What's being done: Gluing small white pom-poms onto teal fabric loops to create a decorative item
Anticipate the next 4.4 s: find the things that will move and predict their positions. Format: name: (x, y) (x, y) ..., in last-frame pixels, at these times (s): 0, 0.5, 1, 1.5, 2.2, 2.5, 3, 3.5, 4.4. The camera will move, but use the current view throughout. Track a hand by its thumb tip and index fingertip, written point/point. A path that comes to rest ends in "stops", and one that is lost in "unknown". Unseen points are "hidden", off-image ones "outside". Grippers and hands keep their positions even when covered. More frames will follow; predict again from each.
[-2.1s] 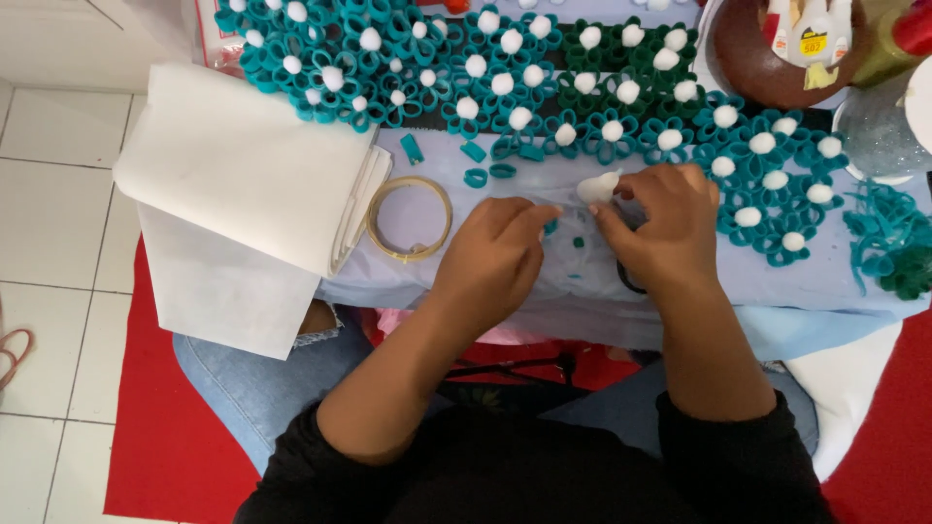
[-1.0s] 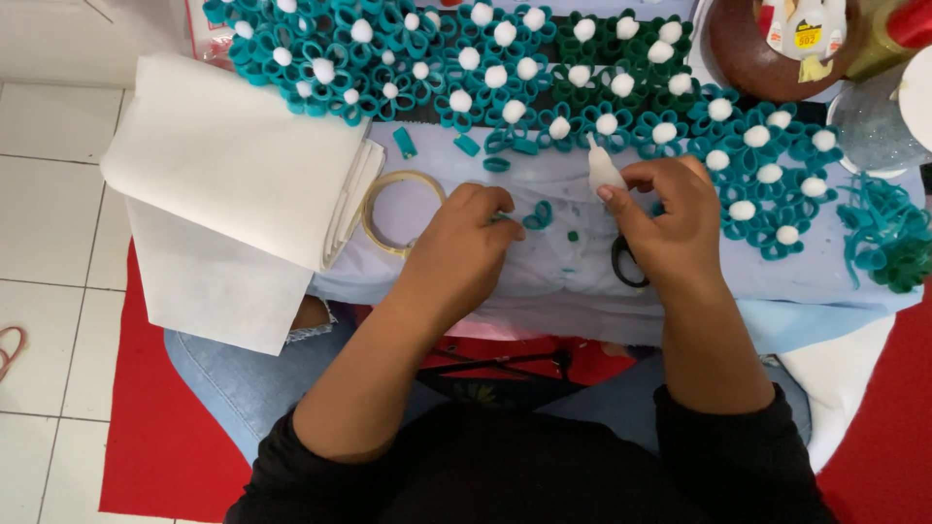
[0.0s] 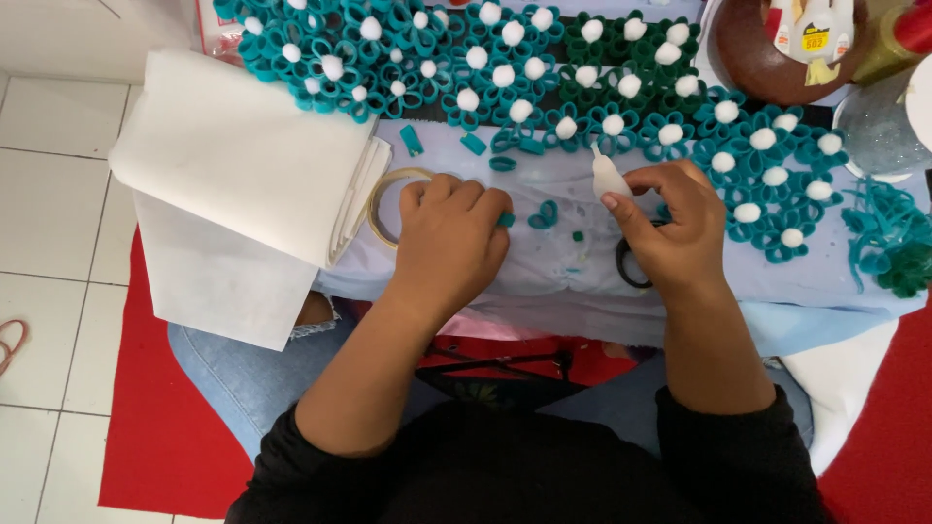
small white glue bottle: (609, 178) (606, 181) (611, 182) (627, 183) (628, 205) (624, 204) (624, 207) (625, 205) (602, 174)
teal fabric loop: (505, 220) (521, 218) (517, 207) (531, 208) (556, 216) (554, 217) (555, 218) (556, 218) (550, 232)
left hand: (496, 221)/(508, 206) (520, 234)/(539, 194) (515, 213)/(528, 184) (538, 217)/(538, 195) (542, 222)/(553, 210) (544, 221)/(552, 212) (544, 224)/(551, 212) (544, 223)/(553, 212) (536, 234)/(539, 228)
right hand: (606, 190)/(624, 186) (601, 192)/(621, 188) (609, 197)/(626, 187) (641, 187)/(649, 170) (638, 193)/(634, 191) (629, 196)/(626, 197) (626, 197)/(624, 201) (629, 193)/(629, 193) (602, 201)/(612, 195)

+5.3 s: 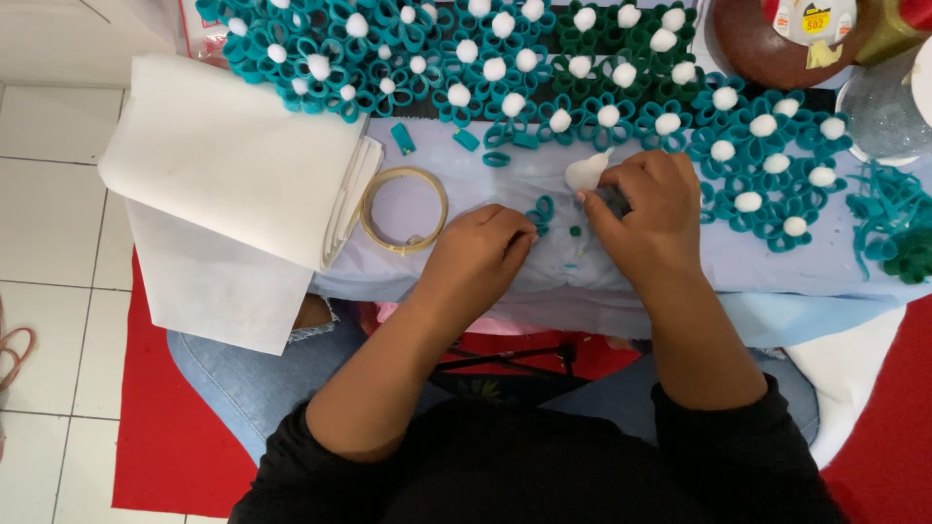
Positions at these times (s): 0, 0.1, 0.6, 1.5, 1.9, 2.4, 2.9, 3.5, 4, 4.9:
small white glue bottle: (587, 172) (586, 172) (586, 174) (563, 212) (561, 214) (559, 215) (577, 202) (593, 174) (594, 174) (633, 179)
teal fabric loop: (497, 159) (497, 159) (497, 159) (497, 159) (497, 159) (497, 159) (497, 159) (502, 159) (506, 159) (543, 166)
left hand: (530, 231)/(532, 226) (530, 230)/(532, 225) (529, 226)/(530, 225) (530, 229)/(530, 228) (529, 243)/(528, 230) (526, 244)/(532, 219) (526, 245)/(524, 225) (493, 174)/(514, 162) (490, 164)/(493, 159) (543, 217)/(535, 188)
right hand: (580, 189)/(601, 185) (581, 188)/(603, 187) (580, 196)/(604, 187) (560, 221)/(580, 218) (561, 219)/(580, 220) (559, 216)/(578, 218) (575, 210)/(592, 208) (582, 180)/(610, 181) (585, 179)/(611, 179) (654, 168)/(649, 151)

